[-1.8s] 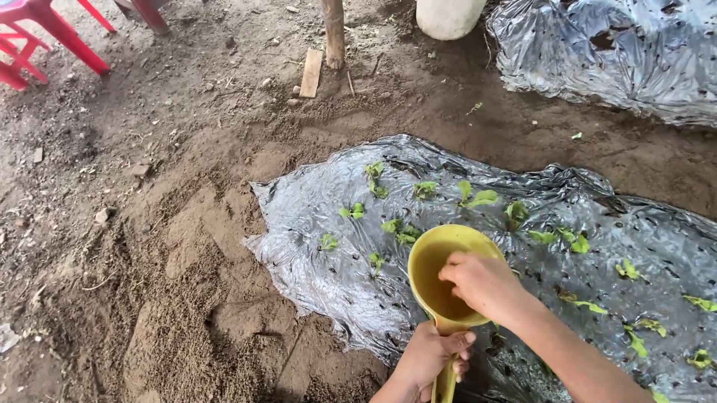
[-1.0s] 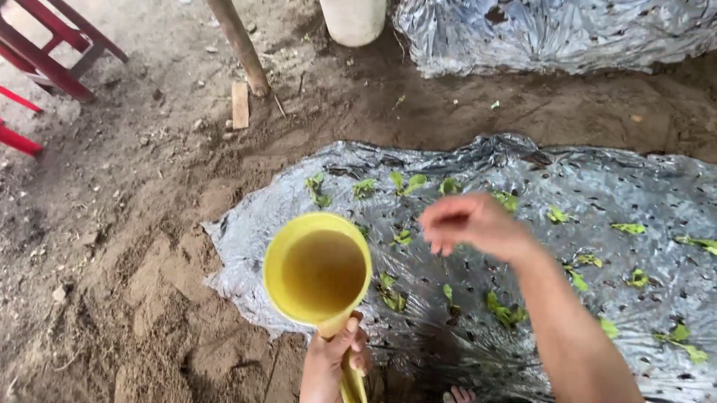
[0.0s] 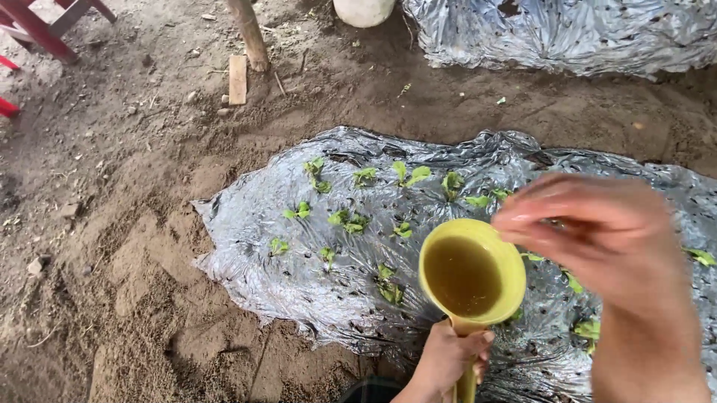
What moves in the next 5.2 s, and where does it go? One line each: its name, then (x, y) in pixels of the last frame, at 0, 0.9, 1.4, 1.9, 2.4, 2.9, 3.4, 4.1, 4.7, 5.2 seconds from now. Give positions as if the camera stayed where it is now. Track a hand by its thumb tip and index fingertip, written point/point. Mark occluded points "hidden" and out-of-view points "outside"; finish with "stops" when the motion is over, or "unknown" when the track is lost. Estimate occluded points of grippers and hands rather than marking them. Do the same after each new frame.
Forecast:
yellow plastic water dipper: (472, 281) (451, 276) (425, 269) (334, 268) (402, 270) (416, 273) (413, 273) (432, 278) (432, 280) (451, 284)
left hand: (495, 333)/(482, 349) (479, 327)/(468, 342) (450, 319)/(452, 326) (366, 306)/(373, 311) (427, 321)/(424, 338) (433, 325)/(433, 330) (429, 323)/(427, 332) (442, 333)/(436, 341) (440, 334)/(440, 337) (456, 336)/(444, 346)
right hand: (504, 243)/(500, 228) (459, 300)/(441, 292) (431, 266)/(421, 264) (446, 267)/(436, 247) (414, 273)/(407, 270) (513, 254)/(511, 243) (543, 256)/(537, 222) (466, 285)/(455, 269) (673, 254)/(675, 230) (454, 283)/(453, 285)

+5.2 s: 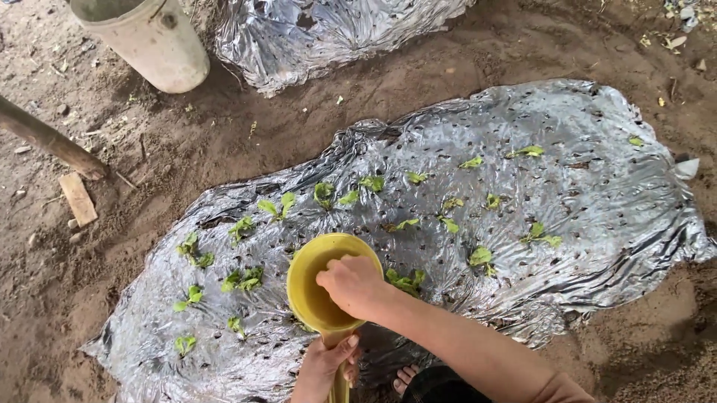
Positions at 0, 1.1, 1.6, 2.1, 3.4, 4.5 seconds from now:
yellow plastic water dipper: (335, 292) (365, 274) (434, 248) (368, 260) (365, 260) (395, 261)
left hand: (358, 337)/(353, 351) (390, 320)/(388, 330) (453, 301)/(448, 306) (392, 308)/(392, 312) (387, 309)/(388, 312) (411, 311)/(406, 314)
right hand: (332, 292)/(334, 294) (379, 268)/(372, 269) (470, 217)/(460, 215) (559, 160)/(557, 140) (567, 251)/(557, 229) (592, 171)/(588, 167)

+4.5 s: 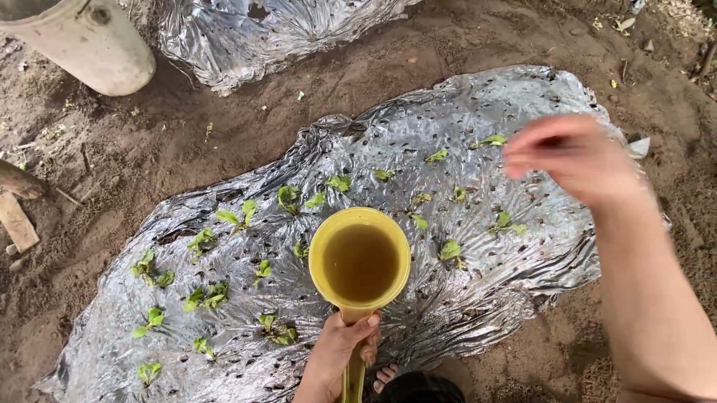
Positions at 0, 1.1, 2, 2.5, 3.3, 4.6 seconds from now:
yellow plastic water dipper: (360, 269) (318, 260) (275, 292) (268, 311) (261, 318) (264, 318)
left hand: (379, 319)/(374, 323) (362, 312)/(361, 312) (293, 274)/(297, 276) (252, 302)/(259, 276) (127, 377)/(107, 336) (126, 381)/(114, 335)
right hand: (543, 170)/(538, 167) (329, 294)/(338, 306) (294, 316)/(290, 332) (281, 357)/(290, 363) (285, 374)/(294, 363) (288, 375)/(296, 362)

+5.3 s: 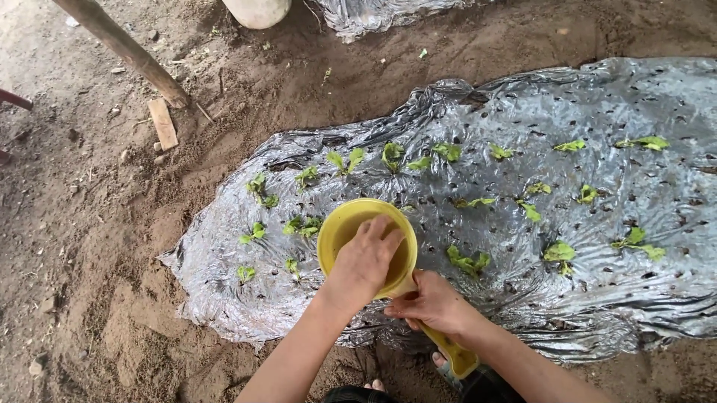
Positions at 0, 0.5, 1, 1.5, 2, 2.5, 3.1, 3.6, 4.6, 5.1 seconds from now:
yellow plastic water dipper: (373, 256) (374, 260) (374, 259) (372, 260) (372, 259) (370, 250) (366, 258) (391, 268) (433, 272) (429, 270)
left hand: (376, 271)/(402, 237) (383, 231)/(398, 222) (288, 221)/(291, 208) (378, 262)/(389, 248) (288, 230)/(289, 221) (345, 265)/(367, 269) (383, 277)/(399, 278) (408, 299)/(418, 308) (450, 306)/(449, 310) (454, 314)/(444, 312)
right hand: (384, 315)/(403, 314) (385, 312)/(397, 306) (387, 311)/(392, 303) (384, 314)/(398, 310) (386, 312)/(392, 301) (381, 293)/(381, 292) (398, 291)/(408, 297) (392, 272)/(402, 277) (328, 248)/(338, 263) (381, 255)/(379, 252)

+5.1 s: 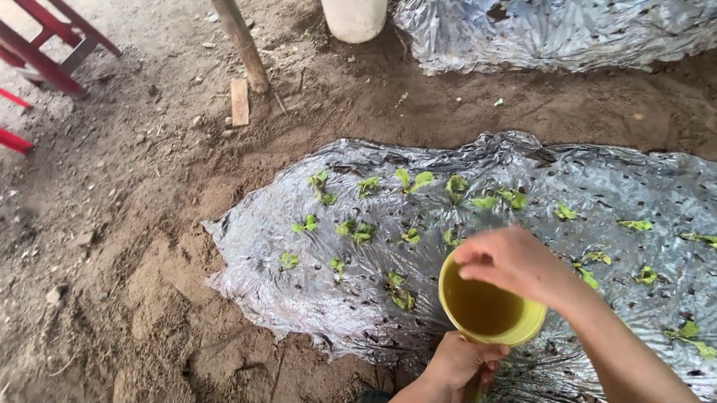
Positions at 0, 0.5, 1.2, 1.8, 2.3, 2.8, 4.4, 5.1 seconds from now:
yellow plastic water dipper: (492, 301) (480, 295) (426, 275) (424, 276) (417, 270) (477, 286) (457, 280) (443, 277)
left hand: (511, 351)/(499, 346) (500, 346)/(494, 339) (450, 316)/(445, 315) (443, 318)/(441, 324) (438, 312)/(433, 318) (494, 333)/(486, 332) (475, 321)/(472, 316) (459, 316)/(453, 322)
right hand: (460, 272)/(457, 269) (484, 298)/(463, 292) (537, 242)/(533, 227) (444, 267)/(438, 265) (680, 211)/(687, 188) (460, 265)/(464, 268) (558, 241)/(563, 241) (440, 276)/(441, 279)

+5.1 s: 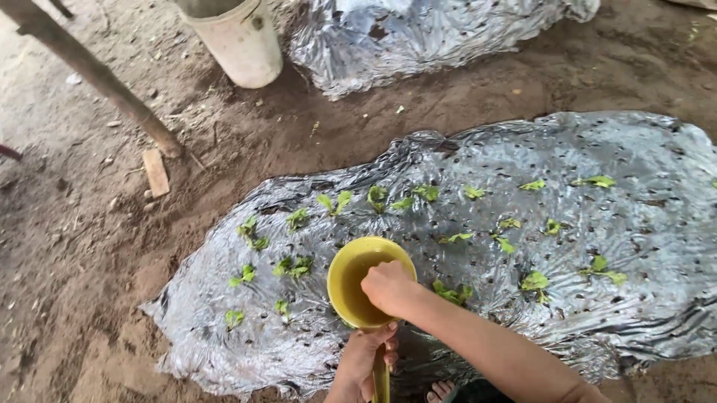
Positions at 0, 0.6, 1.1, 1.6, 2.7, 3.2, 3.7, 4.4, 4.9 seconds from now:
yellow plastic water dipper: (373, 291) (373, 291) (379, 291) (415, 293) (409, 293) (313, 290) (266, 312) (364, 285) (361, 282)
left hand: (397, 323)/(392, 331) (397, 324)/(395, 328) (403, 323)/(402, 325) (440, 334)/(429, 337) (436, 333)/(430, 333) (343, 316)/(344, 311) (296, 332)/(302, 336) (394, 315)/(389, 323) (388, 315)/(384, 318)
right hand: (370, 291)/(374, 293) (498, 197)/(497, 208) (546, 200)/(546, 195) (403, 288)/(414, 289) (405, 284)/(398, 272) (407, 231)/(409, 234) (410, 282)/(388, 266) (357, 268)/(342, 265) (435, 240)/(438, 237)

